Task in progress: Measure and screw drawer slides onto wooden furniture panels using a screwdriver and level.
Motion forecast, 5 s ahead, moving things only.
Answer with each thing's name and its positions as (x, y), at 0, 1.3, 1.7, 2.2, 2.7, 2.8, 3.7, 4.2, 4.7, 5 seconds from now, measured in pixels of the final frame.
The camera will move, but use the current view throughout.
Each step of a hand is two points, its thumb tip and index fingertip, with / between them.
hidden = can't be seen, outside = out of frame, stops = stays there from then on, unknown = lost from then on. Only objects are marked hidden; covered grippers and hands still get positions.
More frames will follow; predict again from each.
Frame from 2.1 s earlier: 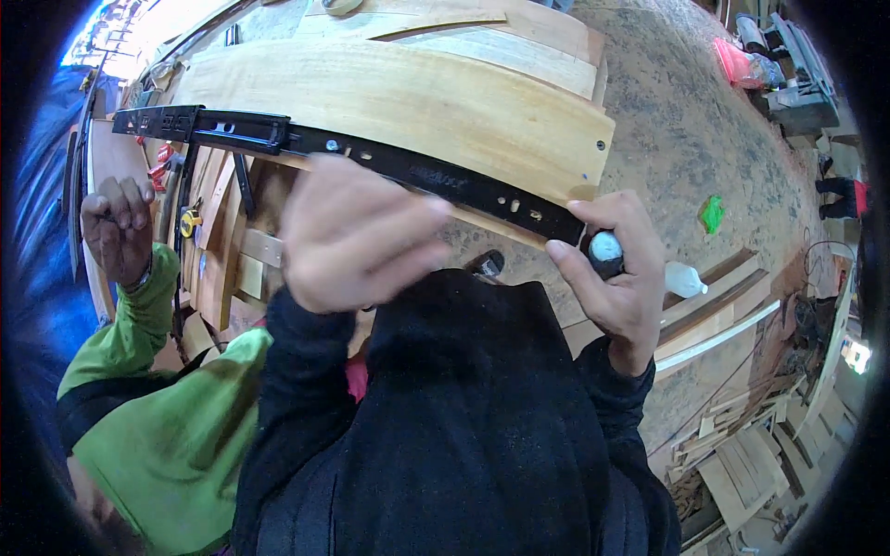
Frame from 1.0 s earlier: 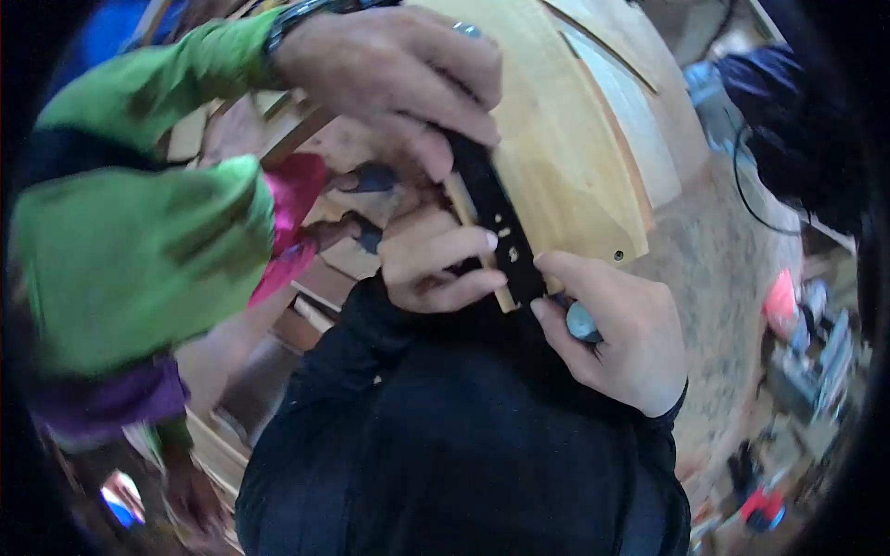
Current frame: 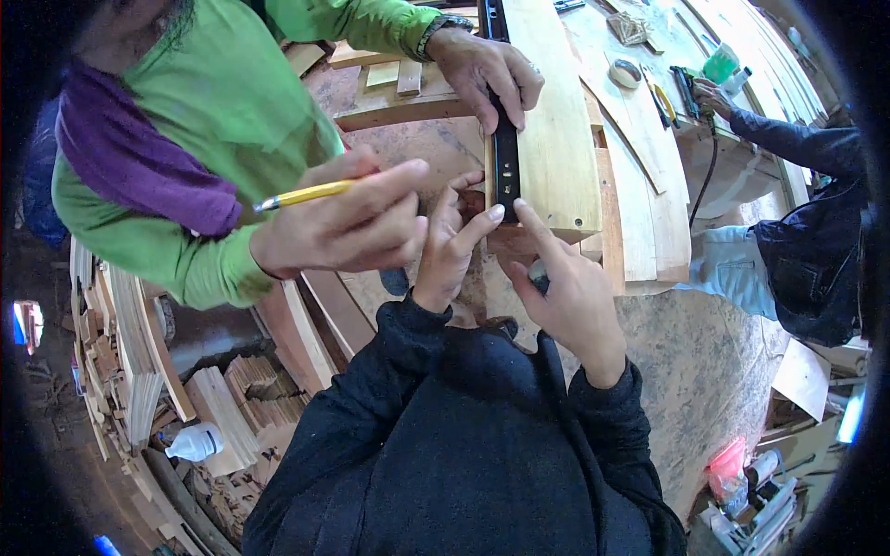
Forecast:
black metal drawer slide: (505, 139) (483, 136) (486, 137) (484, 133) (485, 128) (486, 128) (484, 129) (468, 137) (504, 138) (507, 131)
blue-handled screwdriver: (540, 275) (523, 285) (525, 285) (528, 283) (529, 284) (529, 284) (526, 284) (515, 279) (536, 251) (542, 244)
left hand: (498, 206)/(484, 174) (477, 231)/(485, 205) (471, 238)/(479, 207) (436, 216)/(445, 191) (450, 223)/(448, 193) (448, 222)/(447, 192) (435, 211)/(445, 192) (470, 211)/(462, 172) (494, 216)/(484, 176) (501, 222)/(494, 189)
right hand: (519, 269)/(524, 200) (500, 283)/(508, 203) (500, 283)/(506, 203) (504, 282)/(507, 203) (504, 283)/(507, 205) (504, 283)/(508, 204) (505, 283)/(506, 207) (503, 284)/(506, 204) (513, 241)/(525, 198) (521, 228)/(544, 224)

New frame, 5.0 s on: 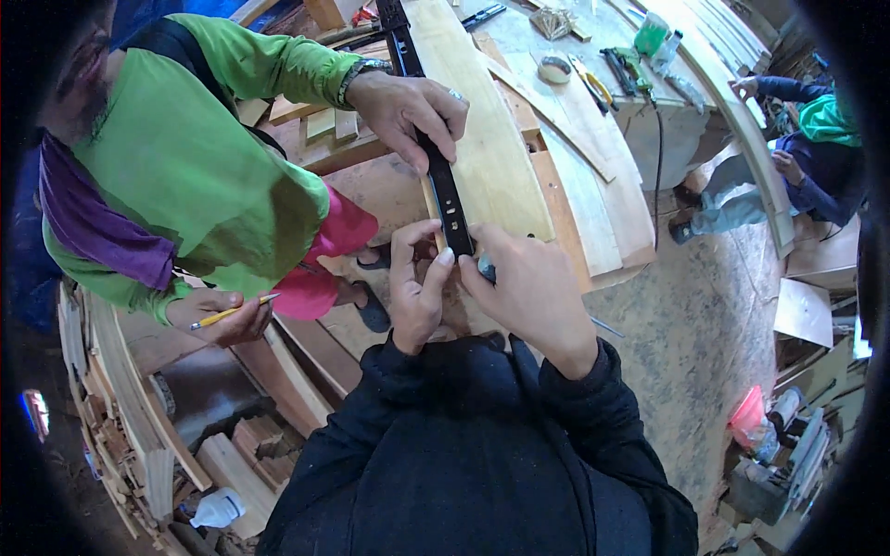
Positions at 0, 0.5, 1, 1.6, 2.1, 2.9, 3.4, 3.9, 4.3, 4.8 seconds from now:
black metal drawer slide: (437, 164) (429, 141) (421, 106) (415, 109) (415, 105) (414, 103) (409, 98) (409, 98) (409, 98) (419, 102)
blue-handled screwdriver: (488, 268) (598, 311) (590, 309) (512, 257) (529, 242) (602, 223) (611, 219) (609, 214) (600, 215) (600, 215)
left hand: (447, 254)/(435, 223) (442, 258)/(438, 226) (446, 256)/(440, 221) (448, 254)/(456, 215) (445, 243)/(442, 198) (473, 218)/(482, 175) (395, 256)/(388, 224) (400, 286)/(393, 261) (441, 314)/(424, 265) (458, 331)/(446, 279)
right hand: (464, 258)/(487, 248) (454, 266)/(487, 248) (455, 263)/(490, 254) (481, 254)/(516, 250) (501, 237)/(534, 239) (563, 208)/(594, 205) (564, 231)/(570, 225) (567, 230)/(566, 211) (543, 227)/(538, 189) (510, 253)/(509, 215)

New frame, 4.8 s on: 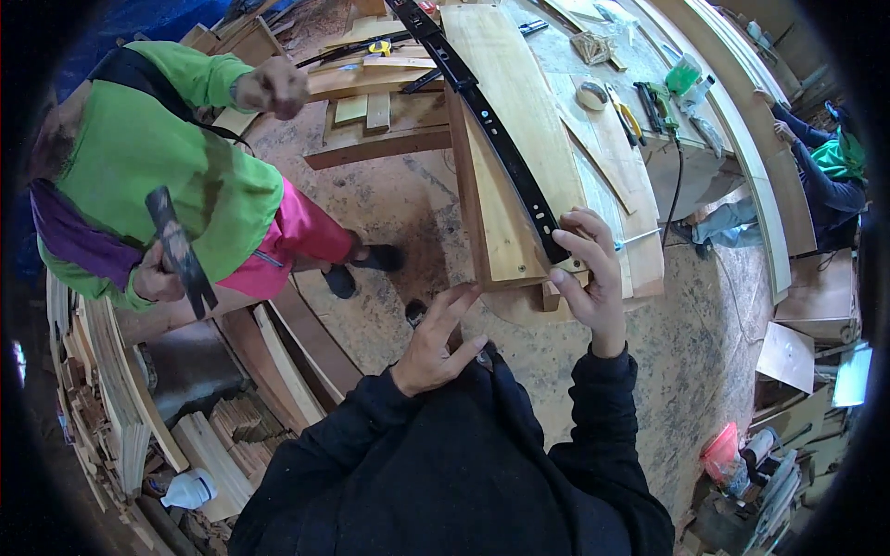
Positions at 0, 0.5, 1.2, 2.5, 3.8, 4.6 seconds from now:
black metal drawer slide: (481, 108) (499, 141) (488, 118) (483, 117) (479, 105) (478, 107)

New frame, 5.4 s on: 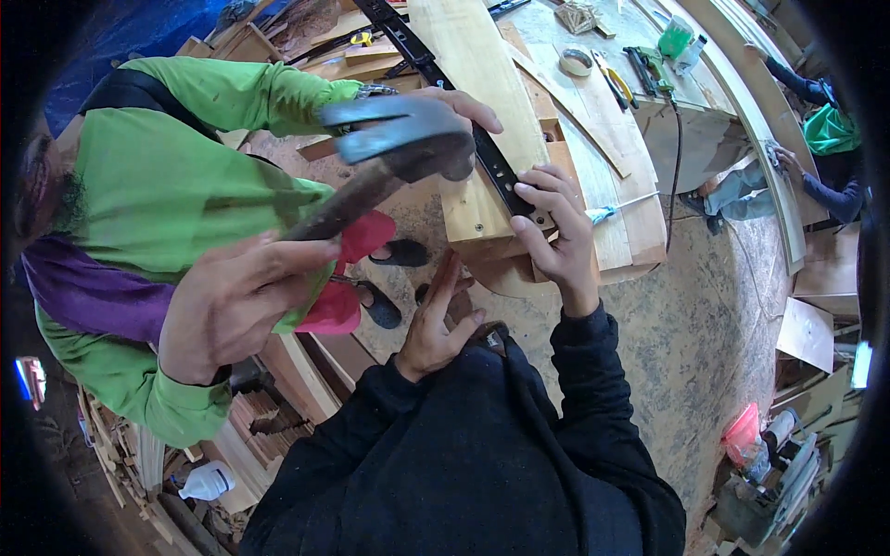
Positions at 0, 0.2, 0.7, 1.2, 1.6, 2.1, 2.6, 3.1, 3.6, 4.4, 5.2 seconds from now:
black metal drawer slide: (435, 78) (440, 78) (485, 148) (436, 76) (491, 152) (483, 141) (436, 82) (441, 82) (439, 78) stops
left hand: (480, 315)/(457, 252) (478, 315)/(456, 253) (476, 315)/(453, 252) (476, 309)/(449, 248) (480, 308)/(448, 245) (478, 309)/(449, 245) (479, 311)/(450, 247) (480, 311)/(453, 248) (476, 290)/(450, 230) (477, 279)/(448, 219) (460, 245)/(440, 198)
right hand: (512, 220)/(519, 191) (513, 219)/(519, 190) (515, 216)/(523, 186) (518, 216)/(524, 184) (516, 216)/(522, 184) (517, 215)/(523, 183) (520, 212)/(525, 180) (522, 211)/(525, 178) (529, 207)/(532, 178) (526, 214)/(527, 183) (519, 225)/(521, 198)

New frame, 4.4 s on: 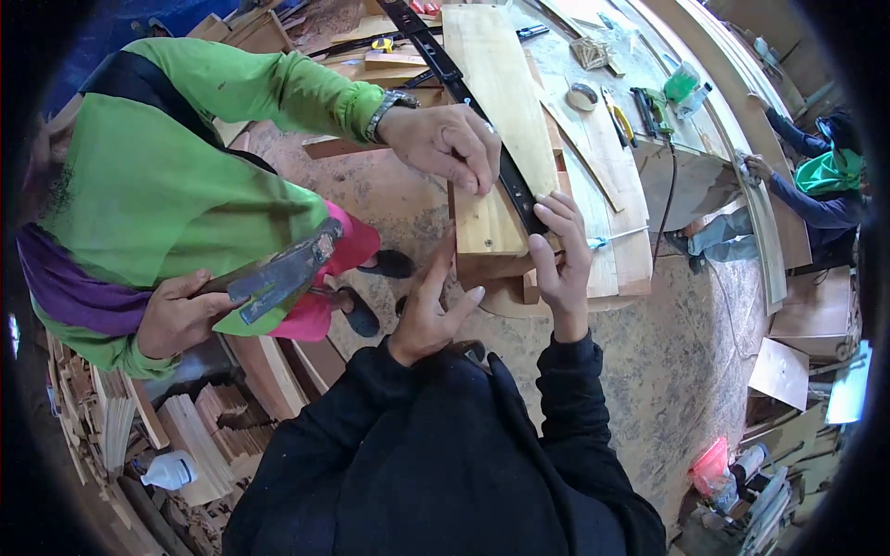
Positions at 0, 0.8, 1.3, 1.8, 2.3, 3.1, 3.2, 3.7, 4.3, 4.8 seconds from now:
left hand: (475, 293)/(454, 231) (466, 258)/(449, 210) (461, 254)/(444, 212) (459, 249)/(440, 203) (459, 251)/(440, 198) (399, 33)/(412, 38) (408, 17)/(420, 21) (455, 17)/(456, 17) (466, 16)/outside (444, 111)/(483, 107)
right hand: (531, 236)/(536, 207) (523, 245)/(529, 220) (525, 242)/(530, 219) (519, 245)/(523, 223) (518, 247)/(519, 233) (504, 254)/(515, 244) (504, 252)/(518, 251) (491, 287)/(498, 285) (463, 259)/(472, 262) (455, 254)/(498, 261)

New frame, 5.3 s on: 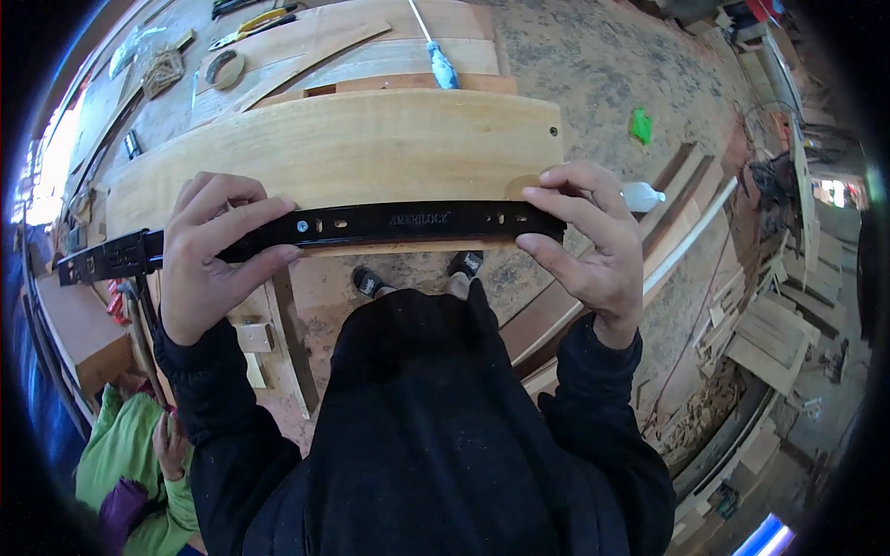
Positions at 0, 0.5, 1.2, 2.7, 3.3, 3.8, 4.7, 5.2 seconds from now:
black metal drawer slide: (303, 227) (272, 235) (280, 231) (278, 235) (266, 205) (349, 140) (401, 98) (289, 215)
left hand: (285, 260)/(282, 203) (432, 252)/(444, 194) (433, 263)/(444, 200) (446, 243)/(446, 199) (479, 236)/(469, 204) (259, 335)/(247, 326) (268, 309)/(259, 313) (246, 315)/(248, 312)
right hand: (522, 243)/(530, 196) (536, 243)/(542, 198) (526, 259)/(533, 202) (536, 243)/(538, 205) (538, 246)/(535, 212) (582, 219)/(567, 192) (595, 220)/(598, 191) (526, 255)/(533, 227)

